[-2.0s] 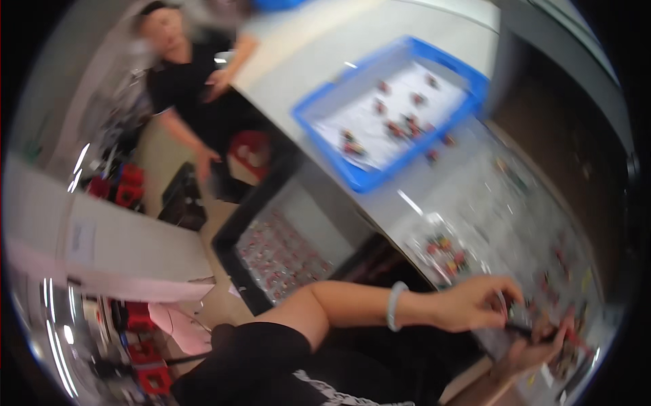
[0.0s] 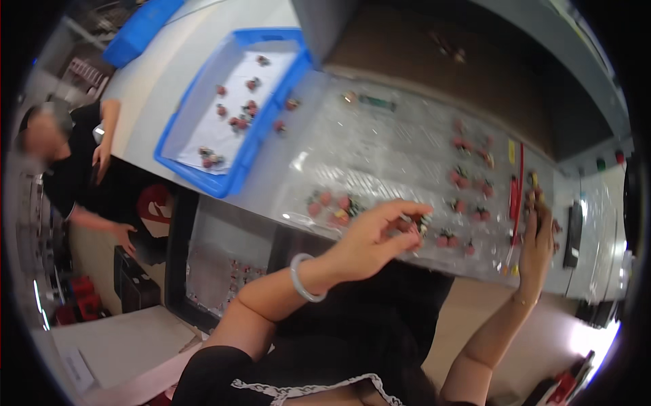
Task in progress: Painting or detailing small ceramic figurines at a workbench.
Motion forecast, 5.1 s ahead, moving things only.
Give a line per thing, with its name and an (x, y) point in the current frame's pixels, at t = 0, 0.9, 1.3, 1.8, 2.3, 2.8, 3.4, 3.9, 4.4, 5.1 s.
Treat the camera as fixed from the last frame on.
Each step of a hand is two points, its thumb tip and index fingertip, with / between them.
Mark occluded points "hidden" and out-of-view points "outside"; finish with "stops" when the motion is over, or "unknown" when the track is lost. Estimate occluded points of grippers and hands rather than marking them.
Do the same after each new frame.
black tweezers: (537, 215) (443, 243) (444, 243) (490, 251) (475, 261) (461, 262) (464, 262) (465, 261) (466, 260) (470, 256)
pink-haired figurine: (415, 224) (426, 234) (426, 235) (422, 231) (424, 238) (420, 240) (425, 247) (429, 251) (418, 254) (439, 272)
left hand: (415, 240)/(429, 212) (418, 249)/(435, 220) (418, 250)/(434, 223) (418, 240)/(432, 217) (415, 231)/(426, 228) (417, 240)/(429, 226) (423, 270)/(438, 229) (427, 274)/(440, 235) (420, 277)/(429, 251) (441, 297)/(457, 256)
right hand: (535, 216)/(537, 205) (426, 242)/(448, 243) (426, 244)/(451, 246) (478, 246)/(485, 243) (475, 259)/(481, 235) (455, 260)/(451, 247) (470, 243)/(458, 238) (471, 242)/(458, 239) (466, 235)/(456, 237) (472, 235)/(460, 236)

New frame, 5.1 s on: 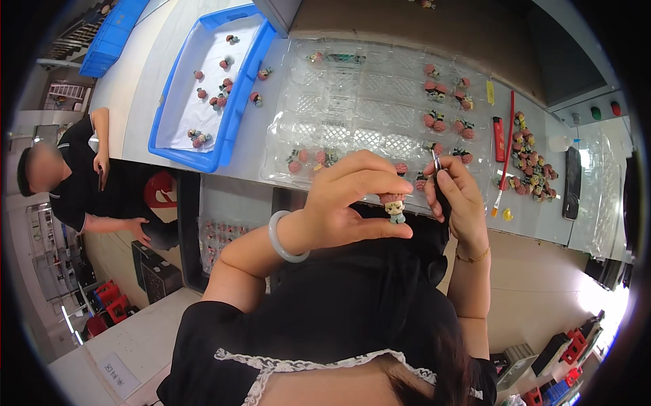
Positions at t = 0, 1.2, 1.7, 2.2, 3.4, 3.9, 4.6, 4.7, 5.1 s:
black tweezers: (441, 191) (444, 191) (444, 198) (448, 192) (454, 214) (459, 253) (479, 243) (479, 243) (531, 238)
pink-haired figurine: (394, 206) (405, 199) (391, 126) hidden hidden hidden hidden hidden hidden
pink-haired figurine: hidden hidden (407, 172) (407, 172) (408, 206) (403, 200) (411, 219) (413, 216) (405, 207)
small yellow piece: hidden hidden hidden hidden (417, 203) (422, 231) (441, 243) (443, 243) (520, 218)
left hand: (403, 231)/(407, 188) (411, 218)/(422, 185) (392, 145)/(397, 121) (422, 117)/(422, 114) (398, 218)/(409, 199) (399, 214)/(409, 191) (408, 208)/(422, 198) (409, 206)/(417, 193) (406, 232)/(412, 188)
right hand: (440, 170)/(429, 172) (444, 170)/(432, 172) (441, 173)/(430, 175) (449, 170)/(437, 172) (416, 220)/(427, 195) (416, 234)/(431, 232) (444, 241)/(449, 235) (444, 241)/(450, 234) (522, 218)/(524, 217)

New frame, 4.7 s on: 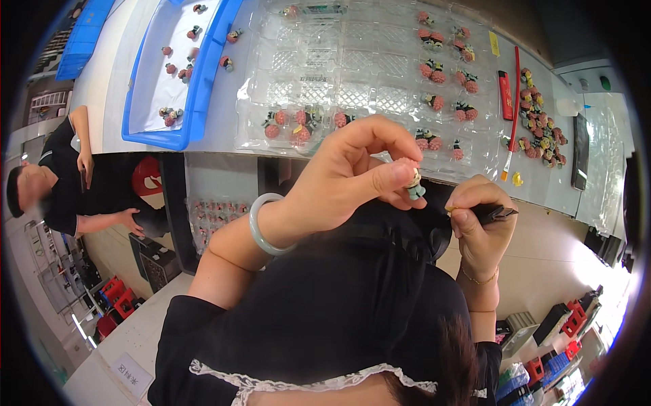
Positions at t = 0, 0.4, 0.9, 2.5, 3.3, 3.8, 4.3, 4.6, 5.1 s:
black tweezers: (492, 213) (540, 206) (540, 175) hidden (532, 190) (524, 188) (525, 197) (524, 222) (478, 193)
pink-haired figurine: (412, 181) (401, 170) (420, 186) (418, 210) (392, 174) (393, 169) (396, 164) (418, 175) (422, 184)
small yellow piece: (450, 213) (529, 183) (515, 177) (515, 177) (515, 177) (515, 177) (512, 177) (495, 177) (438, 180)
left hand: (406, 168)/(415, 151) (403, 201)/(408, 145) (411, 221)/(426, 161) (410, 240)/(422, 183) (402, 209)/(396, 149) (394, 202)/(400, 150) (389, 185)/(396, 142) (407, 192)/(415, 153) (418, 204)/(416, 169)
right hand: (451, 210)/(456, 201) (531, 183)/(532, 182) (525, 171)/(533, 174) unknown

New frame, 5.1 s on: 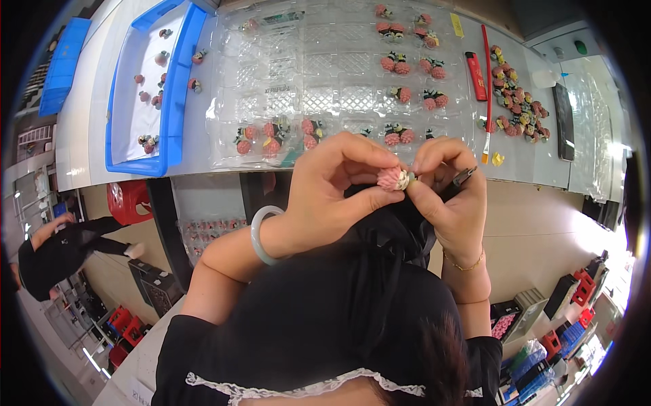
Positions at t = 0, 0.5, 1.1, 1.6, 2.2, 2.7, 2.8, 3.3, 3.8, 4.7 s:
black tweezers: (458, 182) (449, 206) (546, 149) (544, 159) (532, 187) (501, 197) (489, 200) (466, 193) (475, 210) (458, 223)
pink-haired figurine: (396, 180) (408, 194) (540, 137) (542, 132) hidden hidden hidden hidden hidden hidden
pink-haired figurine: (272, 145) (272, 145) (272, 145) hidden hidden (278, 131) (316, 145) (408, 187) (405, 192) (405, 206)
left hand: (395, 201)/(386, 165) (396, 208)/(396, 152) (256, 120)/(256, 114) (278, 140)/(273, 135) (276, 143)/(269, 134) (275, 136)/(260, 118) (302, 136)/(290, 120) (389, 201)/(406, 162) (387, 227)/(396, 165) (396, 233)/(414, 160)
right hand: (407, 188)/(423, 175) (396, 219)/(405, 176) (532, 145)/(537, 141) (533, 140)/(546, 132) (523, 158)/(529, 142) (476, 177)/(482, 153) (450, 187)/(458, 159) (403, 197)/(409, 160) (411, 207)/(420, 173) (407, 216)/(413, 184)

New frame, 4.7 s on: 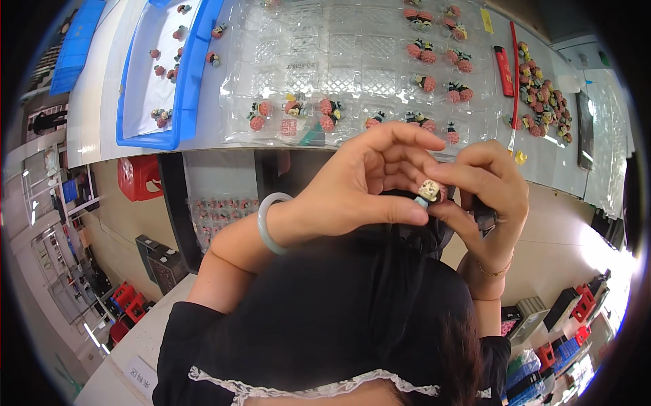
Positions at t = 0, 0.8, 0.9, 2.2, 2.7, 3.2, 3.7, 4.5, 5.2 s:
black tweezers: (483, 215) (493, 199) (490, 200) (499, 206) (497, 205) (485, 188) (489, 188) (458, 198) (451, 204)
pink-haired figurine: (430, 192) (442, 200) (440, 202) (430, 184) (433, 186) (426, 188) (421, 195) (415, 196) (416, 200)
left hand: (420, 219)/(441, 145) (426, 214)/(446, 139) (426, 219)/(446, 138) (402, 179)/(442, 129) (414, 181)/(437, 130) (408, 223)/(440, 157) (408, 232)/(437, 165) (408, 249)/(434, 173) (406, 253)/(427, 179)
right hand: (431, 203)/(440, 170) (460, 232)/(435, 172) (461, 236)/(434, 175) (427, 209)/(444, 164) (419, 213)/(441, 168) (422, 209)/(432, 170) (458, 214)/(448, 167) (440, 201)/(451, 185) (415, 210)/(459, 205)

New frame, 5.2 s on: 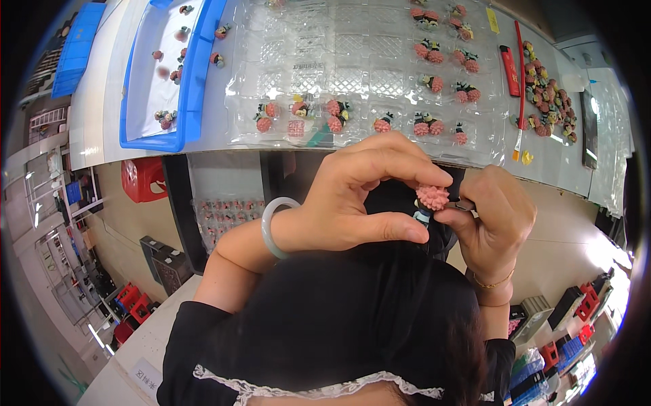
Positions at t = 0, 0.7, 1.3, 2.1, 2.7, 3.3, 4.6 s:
black tweezers: (462, 205) (474, 198) (493, 163) (492, 163) (493, 163) (475, 213) (547, 185)
pink-haired figurine: (429, 202) (409, 175) (218, 77) stops
pink-haired figurine: (336, 123) (336, 123) (336, 123) (340, 116) (342, 111) (411, 177) (433, 161)
left hand: (418, 255)/(438, 180) (403, 218)/(416, 141) (235, 75)/(230, 65) (336, 121)/(333, 117) (330, 125)/(330, 118) (414, 209)/(410, 167) (408, 174)/(421, 138)
right hand: (426, 212)/(469, 206) (425, 218)/(470, 201) (467, 163)/(488, 157) (467, 161)/(486, 162) (466, 161)/(486, 159) (434, 185)/(444, 171) (539, 167)/(541, 164)

